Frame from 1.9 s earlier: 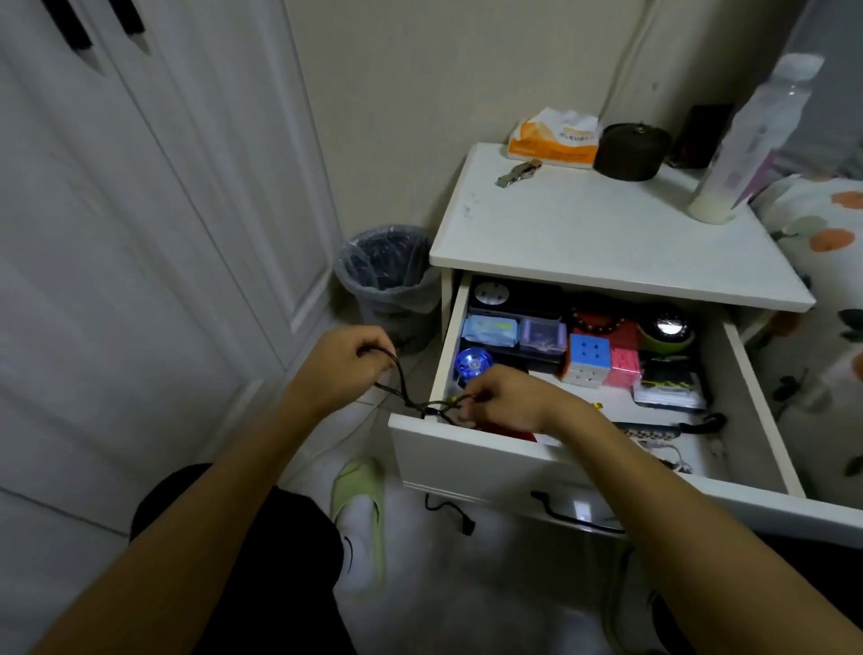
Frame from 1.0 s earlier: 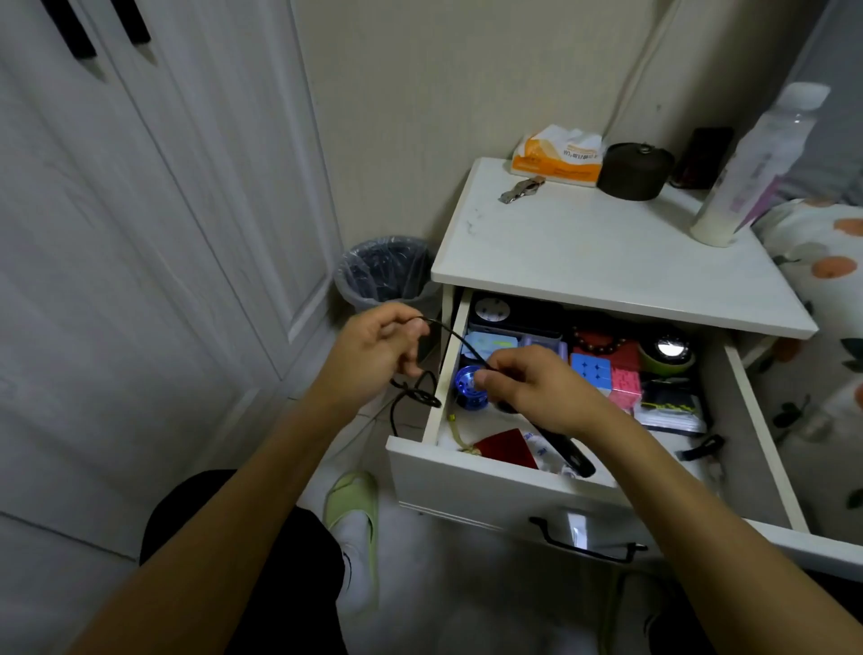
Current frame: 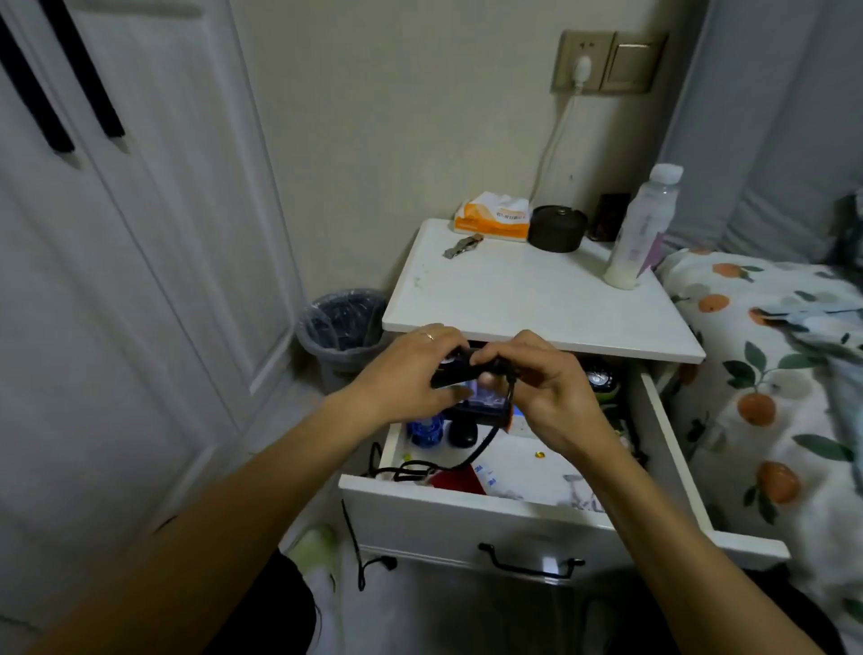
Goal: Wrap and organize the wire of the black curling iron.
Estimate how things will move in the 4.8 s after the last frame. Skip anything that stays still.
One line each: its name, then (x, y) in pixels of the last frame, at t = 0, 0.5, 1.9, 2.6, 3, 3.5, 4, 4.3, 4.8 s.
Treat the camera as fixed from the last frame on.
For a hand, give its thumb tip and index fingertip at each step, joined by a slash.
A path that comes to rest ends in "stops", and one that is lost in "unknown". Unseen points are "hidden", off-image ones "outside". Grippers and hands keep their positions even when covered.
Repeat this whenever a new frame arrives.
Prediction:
black curling iron with cord: (458, 371) (487, 348) (501, 393) (463, 384) (486, 360) (487, 389) (488, 396) (500, 382) (511, 415)
left hand: (474, 393)/(475, 354) (520, 357)/(482, 366) (518, 460)/(500, 416) (464, 396)/(459, 378) (502, 378)/(493, 375) (481, 389)/(477, 366) (488, 422)/(474, 383) (506, 403)/(501, 392) (505, 421)/(515, 391)
right hand: (482, 377)/(472, 358) (584, 369)/(553, 383) (547, 392)/(528, 408) (569, 370)/(561, 374) (508, 369)/(499, 391) (526, 367)/(512, 363) (533, 393)/(533, 385) (561, 389)/(587, 374) (554, 387)/(546, 383)

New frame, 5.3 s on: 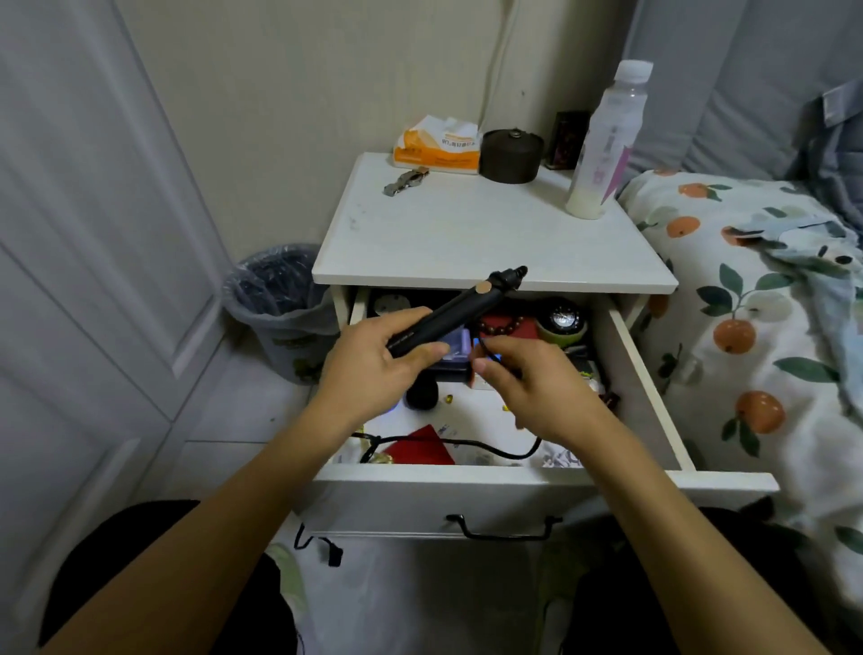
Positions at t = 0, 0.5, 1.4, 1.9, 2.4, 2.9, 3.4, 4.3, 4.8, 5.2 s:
black curling iron with cord: (442, 319) (446, 339) (452, 311) (393, 258) (418, 247) (456, 275) (427, 233) (448, 258) (416, 270) (481, 319)
left hand: (444, 341)/(447, 315) (421, 334)/(435, 303) (422, 315)/(435, 283) (361, 272)/(366, 250) (383, 239)/(411, 190) (404, 312)/(442, 229) (406, 241)/(414, 198) (434, 276)/(429, 237) (384, 271)/(402, 247) (456, 315)/(479, 281)
right hand: (477, 359)/(475, 370) (509, 355)/(507, 364) (486, 363)/(508, 388) (509, 287)/(481, 317) (543, 225)/(496, 301) (601, 300)/(579, 312) (508, 383)/(513, 392) (487, 352)/(514, 373) (537, 268)/(551, 298) (571, 223)/(565, 243)

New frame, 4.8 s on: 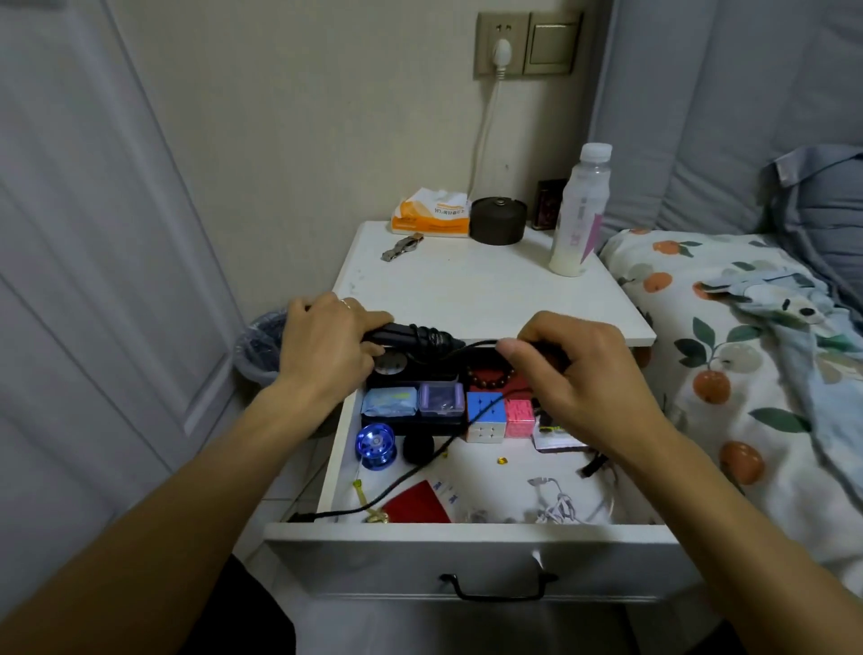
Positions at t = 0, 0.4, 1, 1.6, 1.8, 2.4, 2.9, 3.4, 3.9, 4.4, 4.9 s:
black curling iron with cord: (402, 338) (460, 381) (464, 367) (489, 357) (483, 329) (467, 369) (452, 374) (463, 357) (432, 344) (471, 394) (468, 338)
left hand: (376, 336)/(392, 314) (437, 377)/(457, 347) (436, 385)/(457, 340) (450, 387)/(478, 358) (458, 359)/(479, 344) (435, 384)/(456, 372) (445, 388)/(455, 364) (436, 373)/(453, 327) (425, 345)/(430, 310) (437, 399)/(467, 355) (444, 366)/(450, 325)
right hand: (503, 338)/(518, 363) (535, 294)/(533, 311) (544, 289)/(545, 309) (539, 309)/(531, 323) (525, 324)/(493, 315) (540, 305)/(539, 311) (466, 342)/(455, 342) (492, 338)/(487, 352) (465, 362)/(470, 377) (482, 369)/(471, 364) (478, 354)/(472, 380)

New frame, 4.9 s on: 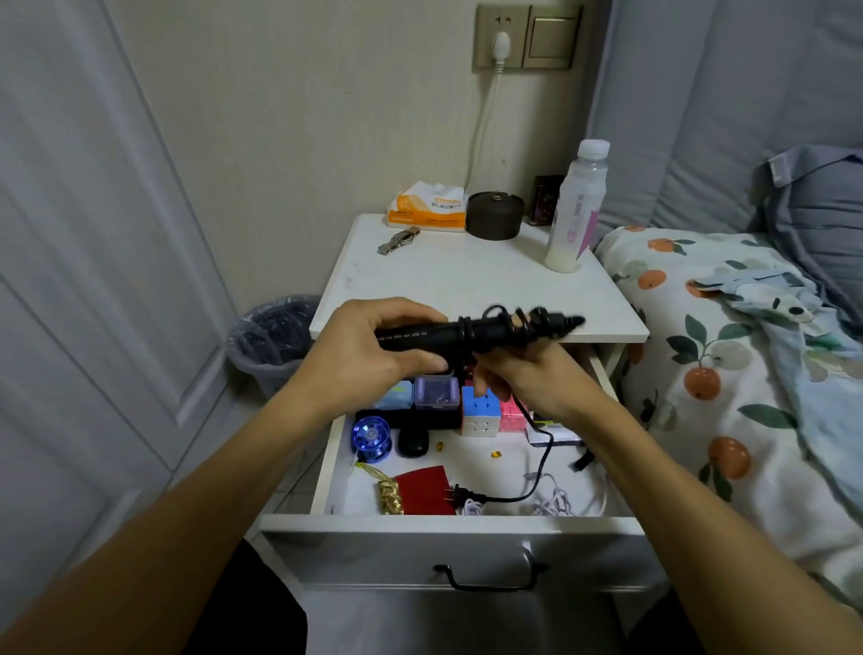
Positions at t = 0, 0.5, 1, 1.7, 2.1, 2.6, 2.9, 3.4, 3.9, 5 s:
black curling iron with cord: (465, 334) (443, 358) (473, 337) (462, 361) (476, 367) (436, 323) (459, 364) (422, 296) (445, 356) (557, 443)
left hand: (441, 361)/(447, 321) (421, 351)/(454, 320) (432, 360)/(455, 314) (422, 349)/(448, 341) (434, 376)/(457, 339) (405, 337)/(423, 299) (414, 366)/(454, 337) (391, 326)/(403, 287) (398, 363)/(428, 331) (481, 482)/(487, 450)
right hand: (475, 349)/(469, 375) (472, 342)/(477, 339) (478, 351)/(467, 358) (474, 335)/(486, 324) (474, 341)/(467, 351) (434, 358)/(430, 366) (456, 335)/(460, 329) (473, 352)/(470, 358) (497, 326)/(500, 332) (573, 408)/(590, 427)

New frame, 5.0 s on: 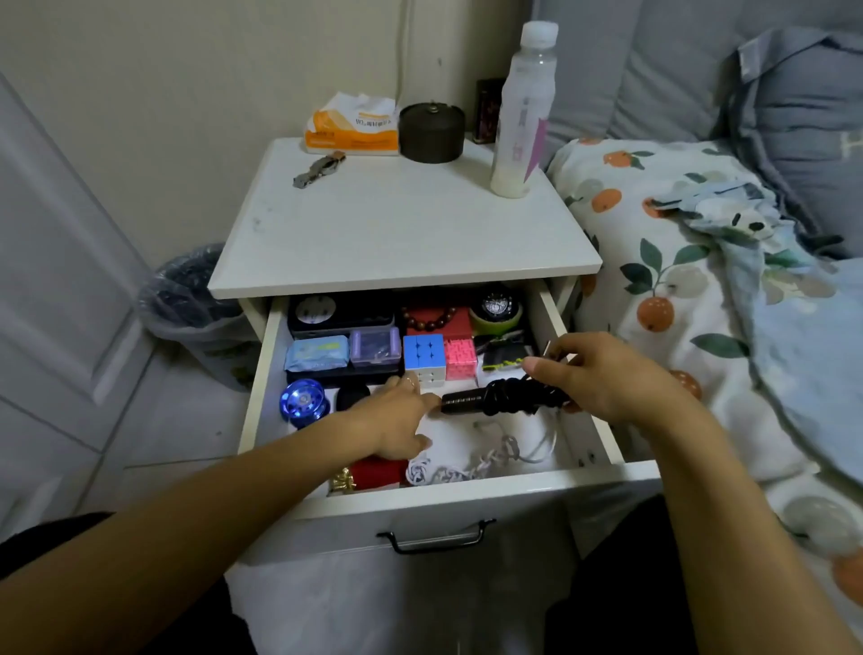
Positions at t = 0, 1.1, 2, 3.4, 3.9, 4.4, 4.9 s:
black curling iron with cord: (502, 397) (461, 394) (435, 396) stops
left hand: (428, 439)/(436, 404) (411, 405)/(410, 375) (373, 399)/(385, 377) (389, 393)/(403, 384) (383, 394)/(397, 388) (406, 387)/(413, 397) (412, 401)/(398, 397)
right hand: (517, 358)/(537, 376) (486, 359)/(500, 378) (470, 368)/(494, 383) (487, 367)/(500, 390) (486, 410)/(463, 369) (480, 411)/(465, 389) (474, 383)/(489, 378)

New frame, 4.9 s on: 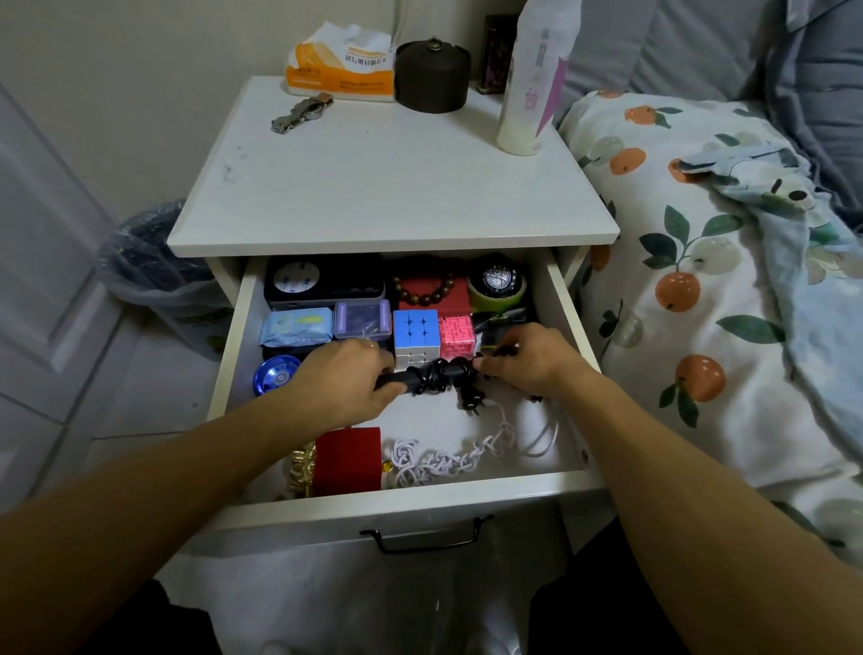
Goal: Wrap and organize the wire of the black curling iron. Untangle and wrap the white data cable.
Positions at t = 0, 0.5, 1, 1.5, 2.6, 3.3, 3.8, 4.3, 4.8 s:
black curling iron with cord: (431, 377) (427, 376) (417, 365) stops
red pouch with gold trim: (338, 462) (338, 462) (338, 462) (338, 462) (376, 402) (284, 448) (279, 477) (290, 482) (290, 482)
white data cable: (461, 456) (461, 456) (461, 456) (461, 456) (461, 456) (411, 435) (409, 419) (394, 379) (450, 450)
left hand: (403, 378)/(387, 373) (388, 373)/(385, 355) (291, 380)/(316, 351) (276, 381)/(296, 354) (373, 378)/(365, 372) (300, 397)/(308, 402) (287, 432)/(298, 428) (399, 404)/(391, 380) (353, 476)/(391, 428)
right hand: (472, 360)/(488, 356) (461, 360)/(486, 354) (360, 394)/(356, 379) (327, 386)/(340, 366) (406, 400)/(417, 387) (409, 435)/(411, 410) (412, 414)/(419, 407) (392, 383)/(399, 392) (444, 453)/(454, 425)

